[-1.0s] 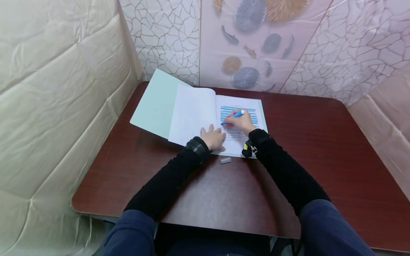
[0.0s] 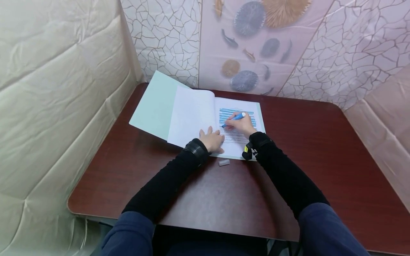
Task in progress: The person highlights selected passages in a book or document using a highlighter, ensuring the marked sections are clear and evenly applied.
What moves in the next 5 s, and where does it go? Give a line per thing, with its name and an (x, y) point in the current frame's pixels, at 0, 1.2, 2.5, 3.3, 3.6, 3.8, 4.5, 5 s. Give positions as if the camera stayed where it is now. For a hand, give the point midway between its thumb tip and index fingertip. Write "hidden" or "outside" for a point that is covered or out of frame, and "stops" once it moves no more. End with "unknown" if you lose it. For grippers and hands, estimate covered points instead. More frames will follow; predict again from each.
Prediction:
blue highlighter: (235, 119) (238, 119) (241, 120) (243, 120) stops
right hand: (230, 122) (233, 122) (236, 122) (237, 122) (238, 123) stops

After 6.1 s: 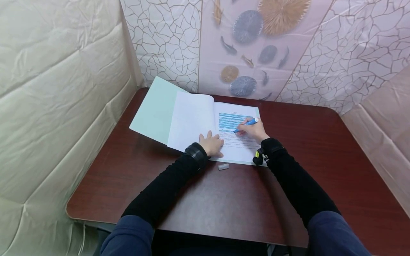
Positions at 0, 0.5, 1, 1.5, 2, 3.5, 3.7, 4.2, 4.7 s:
blue highlighter: (248, 124) (249, 124) (250, 125) (252, 125) (254, 125) (258, 126) stops
right hand: (243, 127) (243, 127) (245, 128) (247, 128) (249, 128) (253, 128) stops

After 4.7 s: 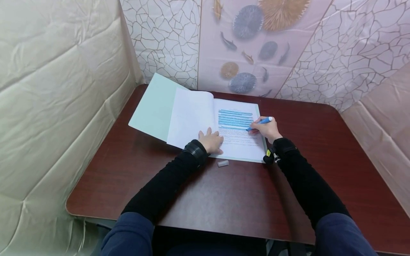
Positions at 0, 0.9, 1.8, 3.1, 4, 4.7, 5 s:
blue highlighter: (261, 123) (263, 124) (265, 123) (267, 124) (269, 124) (271, 122) (263, 119)
right hand: (255, 125) (257, 126) (259, 126) (262, 126) (263, 126) (264, 120) (258, 116)

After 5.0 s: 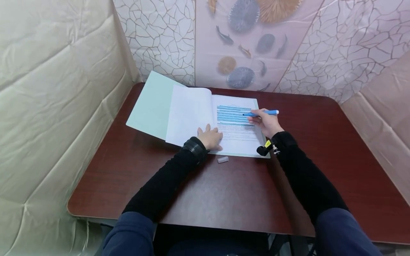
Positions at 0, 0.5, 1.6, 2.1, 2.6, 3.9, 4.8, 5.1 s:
blue highlighter: (261, 114) (237, 115) (233, 118) (232, 118) (231, 117) (232, 117) stops
right hand: (256, 111) (233, 115) (228, 119) (227, 119) (226, 119) (228, 119) stops

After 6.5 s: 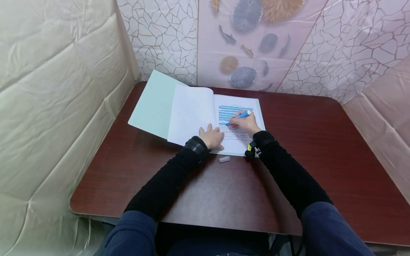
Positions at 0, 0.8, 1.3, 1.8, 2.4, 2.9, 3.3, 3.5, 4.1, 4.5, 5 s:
blue highlighter: (240, 117) (241, 117) (242, 117) (243, 117) (244, 117) (245, 117) (245, 117) (246, 118) stops
right hand: (235, 120) (236, 120) (237, 120) (238, 120) (239, 120) (239, 120) (240, 120) (240, 121) (242, 121) stops

